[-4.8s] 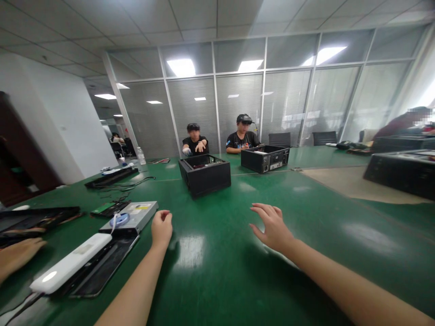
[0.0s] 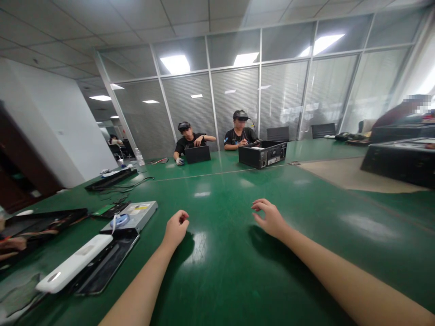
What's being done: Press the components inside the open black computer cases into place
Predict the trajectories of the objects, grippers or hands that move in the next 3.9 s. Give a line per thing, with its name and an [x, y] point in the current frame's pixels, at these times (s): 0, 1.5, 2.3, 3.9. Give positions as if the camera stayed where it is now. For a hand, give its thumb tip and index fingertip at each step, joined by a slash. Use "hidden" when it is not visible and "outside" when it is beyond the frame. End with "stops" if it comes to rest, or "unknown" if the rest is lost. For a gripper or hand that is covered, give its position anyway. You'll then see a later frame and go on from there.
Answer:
left hand: [187, 222]/[188, 220] [187, 223]/[189, 220] [180, 219]/[180, 216] [173, 210]/[174, 208]
right hand: [256, 216]/[253, 212] [255, 220]/[250, 214] [253, 221]/[247, 209] [236, 220]/[232, 209]

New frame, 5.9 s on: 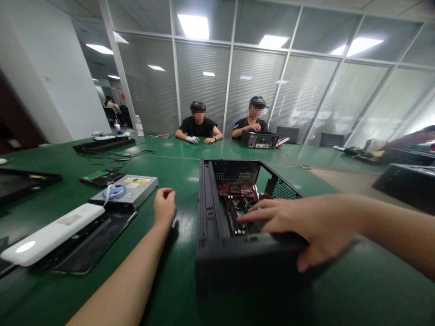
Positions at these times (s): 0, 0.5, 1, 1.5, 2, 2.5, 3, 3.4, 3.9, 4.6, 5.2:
open black computer case with red card: [248, 226] [217, 132] stops
left hand: [174, 192]/[172, 191] [176, 192]/[174, 190] [180, 196]/[179, 193] [184, 200]/[184, 197] [187, 200]/[187, 197] [187, 202]/[188, 197] [188, 202]/[188, 196] [187, 202]/[188, 197] [186, 202]/[187, 196] [186, 198]/[184, 196] [173, 188]/[176, 183]
right hand: [300, 260]/[258, 241] [228, 189]/[224, 179] [270, 217]/[266, 209] [275, 218]/[271, 211] [273, 219]/[269, 212] [274, 219]/[269, 212] [273, 220]/[268, 212] [273, 220]/[268, 212] [272, 220]/[267, 211] [271, 222]/[265, 209] [249, 209]/[249, 186]

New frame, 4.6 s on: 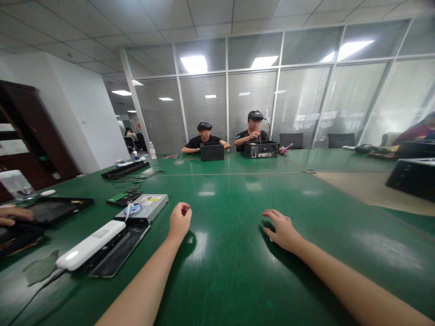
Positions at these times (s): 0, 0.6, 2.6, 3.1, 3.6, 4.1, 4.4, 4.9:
open black computer case with red card: [212, 152] [212, 152] [212, 152] [237, 238] [220, 173] [215, 153] stops
left hand: [190, 210]/[189, 209] [179, 203]/[182, 198] [195, 206]/[196, 204] [195, 205]/[194, 205] [174, 203]/[173, 203] [181, 203]/[182, 204] [188, 206]/[186, 205] [186, 212]/[185, 209]
right hand: [268, 228]/[263, 216] [242, 216]/[240, 196] [236, 203]/[237, 201] [294, 298]/[272, 272] [228, 177]/[223, 165] [242, 210]/[239, 202] [267, 226]/[264, 219] [279, 221]/[275, 213]

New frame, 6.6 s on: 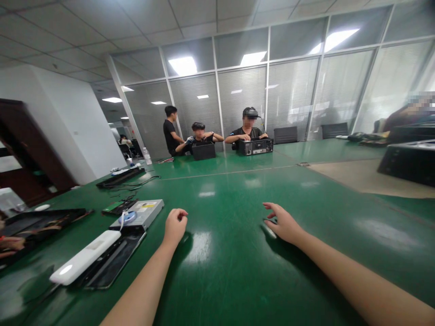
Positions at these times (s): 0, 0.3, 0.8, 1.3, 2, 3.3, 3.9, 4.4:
open black computer case with red card: [204, 151] [204, 151] [204, 151] [204, 151] [236, 215] [277, 251] [277, 251] [255, 230]
left hand: [184, 217]/[186, 216] [184, 217]/[187, 217] [185, 213]/[184, 210] [176, 208]/[178, 210] [181, 207]/[183, 210] [195, 211]/[194, 212] [194, 212]/[194, 213] [187, 210]/[184, 209]
right hand: [268, 221]/[263, 206] [267, 222]/[263, 206] [267, 221]/[262, 205] [242, 210]/[242, 189] [260, 228]/[255, 215] [246, 197]/[244, 199] [251, 212]/[245, 199] [280, 248]/[252, 225]

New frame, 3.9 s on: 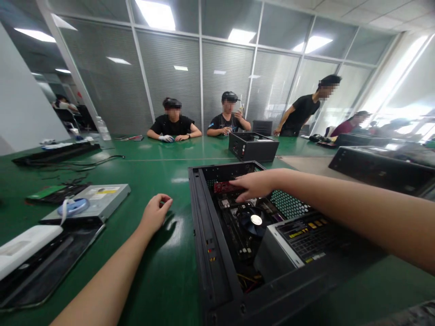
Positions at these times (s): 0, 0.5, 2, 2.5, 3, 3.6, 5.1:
open black computer case with red card: [262, 235] [239, 217] [185, 132] [185, 132] [185, 132] [185, 132] hidden
open black computer case with teal fan: [253, 147] [253, 147] [253, 147] [253, 147] [253, 147] [271, 190] [253, 246]
left hand: [172, 200]/[170, 200] [162, 197]/[158, 196] [157, 200]/[149, 194] unknown
right hand: [240, 199]/[232, 186] [272, 235]/[245, 212] unknown

